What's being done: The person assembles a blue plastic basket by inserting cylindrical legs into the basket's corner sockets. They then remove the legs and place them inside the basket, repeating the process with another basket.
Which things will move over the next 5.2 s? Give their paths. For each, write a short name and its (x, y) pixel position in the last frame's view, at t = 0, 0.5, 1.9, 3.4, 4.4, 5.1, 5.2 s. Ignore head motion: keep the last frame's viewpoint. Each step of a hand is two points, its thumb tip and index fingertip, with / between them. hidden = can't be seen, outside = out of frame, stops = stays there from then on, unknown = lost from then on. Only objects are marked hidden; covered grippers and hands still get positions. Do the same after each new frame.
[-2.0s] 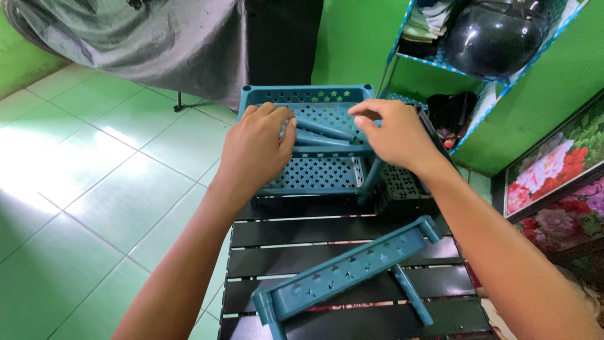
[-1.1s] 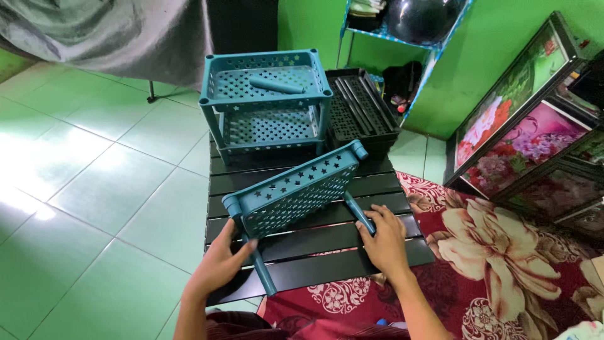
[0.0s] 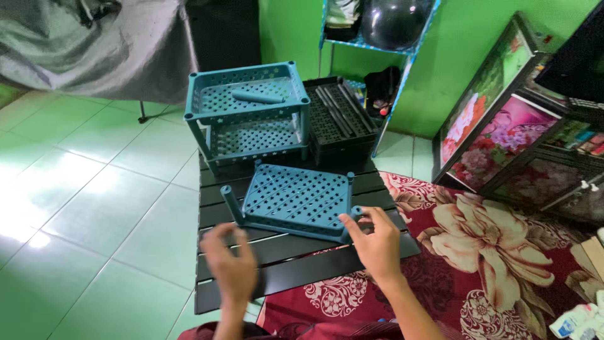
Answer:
blue cylindrical plastic leg: (352, 222) (345, 215) (344, 213) (350, 210) (349, 207) stops
left hand: (245, 231)/(235, 222) (338, 239)/(334, 206) (341, 240)/(336, 203) (341, 235)/(328, 203) stops
right hand: (343, 216)/(357, 211) (325, 207)/(335, 218) (330, 224)/(343, 217) (338, 223)/(340, 214) (333, 212)/(352, 202) (337, 214)/(347, 206) (340, 216)/(344, 206)

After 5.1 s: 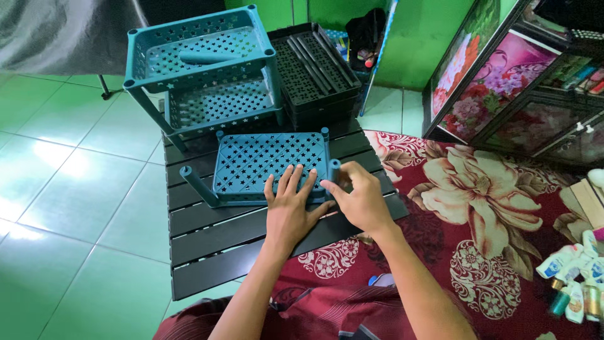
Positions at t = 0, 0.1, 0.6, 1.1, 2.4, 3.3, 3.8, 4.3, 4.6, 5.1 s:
blue perforated plastic tray: (271, 167) (271, 167) (272, 166) (272, 166) (266, 168) (266, 168) (274, 174) (294, 178) (232, 153) (252, 149)
blue cylindrical plastic leg: (334, 174) (332, 175) (331, 172) (335, 164) (236, 56) (218, 52) stops
blue cylindrical plastic leg: (199, 186) (199, 186) (199, 186) (199, 186) (199, 186) (199, 186) (215, 197) (237, 196) (232, 165) (338, 148)
left hand: (331, 204)/(314, 170) (331, 205)/(313, 171) (330, 203)/(314, 170) (330, 202)/(314, 170) (173, 83)/(145, 55) (156, 145)/(161, 132) (212, 200)/(220, 193) (247, 217)/(245, 194) (243, 215)/(209, 176) (275, 186)/(271, 157)
right hand: (324, 183)/(335, 174) (327, 185)/(331, 174) (325, 186)/(334, 171) (330, 187)/(334, 173) (258, 72)/(258, 54) (263, 109)/(265, 106) (301, 184)/(301, 173) (230, 199)/(237, 185) (259, 153)/(263, 154) (382, 145)/(361, 142)

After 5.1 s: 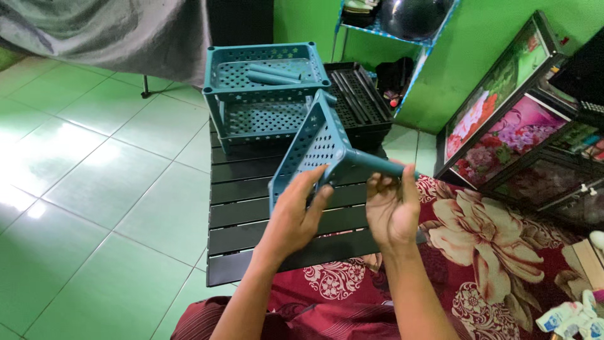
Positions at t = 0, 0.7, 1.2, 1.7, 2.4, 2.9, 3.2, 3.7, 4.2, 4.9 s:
blue perforated plastic tray: (310, 156) (298, 198) (294, 198) (288, 196) (291, 187) (290, 188) (288, 191) (289, 191) (287, 193) (289, 185)
blue cylindrical plastic leg: (380, 165) (379, 185) (374, 169) (378, 183) (376, 177) (374, 174) (371, 178) (374, 185) (378, 187) (373, 174)
left hand: (327, 189)/(326, 165) (337, 166)/(331, 164) (335, 166)/(349, 139) (350, 160)/(346, 154) (363, 154)/(362, 152) (363, 153)/(361, 152) (361, 153)/(359, 153) (363, 155)/(361, 154) (361, 152)/(357, 152) (355, 146)/(351, 144)
right hand: (415, 169)/(396, 164) (387, 183)/(369, 196) (377, 174)/(374, 193) (377, 176)/(368, 193) (374, 171)/(371, 193) (364, 174)/(369, 184) (356, 180)/(368, 189) (382, 183)/(375, 207) (388, 181)/(361, 189) (366, 179)/(377, 187)

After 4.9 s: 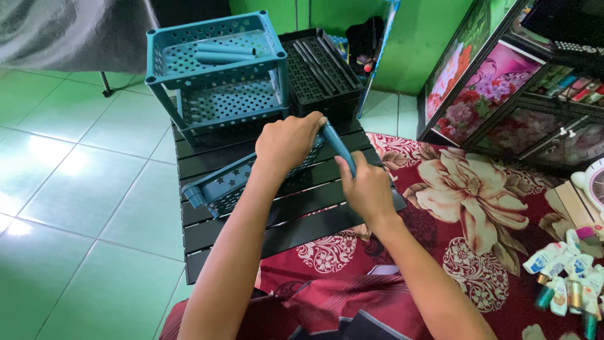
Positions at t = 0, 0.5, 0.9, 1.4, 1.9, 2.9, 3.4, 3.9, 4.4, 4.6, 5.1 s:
blue perforated plastic tray: (253, 175) (252, 175) (251, 176) (254, 177) (253, 174) (249, 176) (249, 175) (245, 172) (265, 173) (279, 186) (274, 193)
blue cylindrical plastic leg: (341, 151) (342, 156) (343, 156) (344, 154) (340, 151) (339, 156) (338, 154) (346, 166) (372, 157) (371, 154) (333, 163)
left hand: (319, 124)/(316, 122) (320, 125)/(317, 123) (320, 124)/(316, 123) (322, 128)/(318, 126) (322, 125)/(317, 125) (320, 125)/(314, 124) (320, 125)/(315, 125) (310, 118)/(307, 115) (323, 148)/(318, 133) (327, 200)/(336, 176) (331, 216)/(323, 194)
right hand: (337, 157)/(350, 163) (355, 159)/(337, 172) (338, 175)/(352, 161) (354, 164)/(356, 166) (351, 164)/(341, 170) (342, 168)/(336, 177) (351, 163)/(337, 170) (344, 173)/(352, 168) (377, 176)/(372, 161) (378, 173)/(375, 157) (337, 183)/(339, 172)

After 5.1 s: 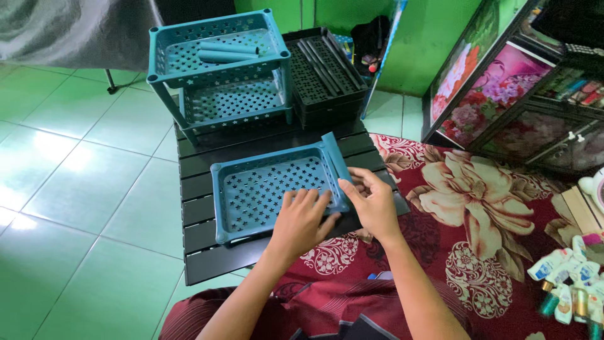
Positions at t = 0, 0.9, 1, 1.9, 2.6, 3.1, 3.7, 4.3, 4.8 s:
blue cylindrical plastic leg: (337, 162) (251, 59) (242, 33) (221, 40) stops
left hand: (335, 215)/(326, 193) (190, 82)/(181, 62) (190, 66)/(186, 51) (205, 77)/(192, 54) (219, 151)/(194, 123) (224, 169)/(203, 145) (222, 163)/(201, 140) (226, 143)/(204, 119) (211, 102)/(193, 81)
right hand: (341, 182)/(342, 172) (271, 84)/(271, 69) (264, 59)/(269, 45) (255, 42)/(249, 32) (297, 150)/(295, 139) (296, 169)/(297, 159) (307, 165)/(303, 156) (315, 166)/(315, 145) (296, 124)/(302, 112)

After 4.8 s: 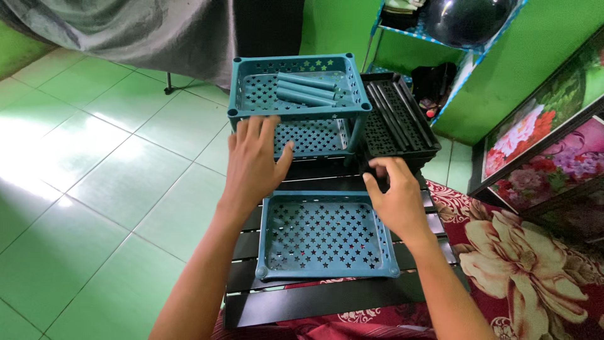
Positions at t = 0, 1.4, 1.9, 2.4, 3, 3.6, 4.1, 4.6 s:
blue perforated plastic tray: (326, 236) (425, 95) (400, 109) stops
two-tier blue plastic basket rack: (298, 110) (298, 110) (298, 110) (297, 116) (298, 128) (290, 156) (282, 167) (318, 173)
blue cylindrical plastic leg: (306, 90) (306, 90) (306, 90) (309, 94) (311, 112) (300, 144) (265, 164) (311, 162)
blue cylindrical plastic leg: (307, 81) (307, 81) (307, 81) (309, 86) (314, 104) (305, 135) (272, 152) (320, 155)
blue cylindrical plastic leg: (306, 98) (306, 98) (306, 98) (307, 103) (308, 122) (293, 154) (256, 177) (299, 169)
left hand: (290, 148)/(277, 124) (311, 177)/(306, 155) (314, 176)/(307, 155) (334, 171)/(329, 156) (346, 198)/(322, 181) (330, 237)/(303, 216) (325, 246)/(309, 207) (322, 264)/(312, 229)
right hand: (367, 179)/(374, 167) (447, 132)/(442, 125) (423, 134)/(414, 146) (423, 136)/(411, 137) (426, 141)/(415, 157) (375, 179)/(373, 175) (349, 172)/(355, 163) (373, 208)/(376, 205)

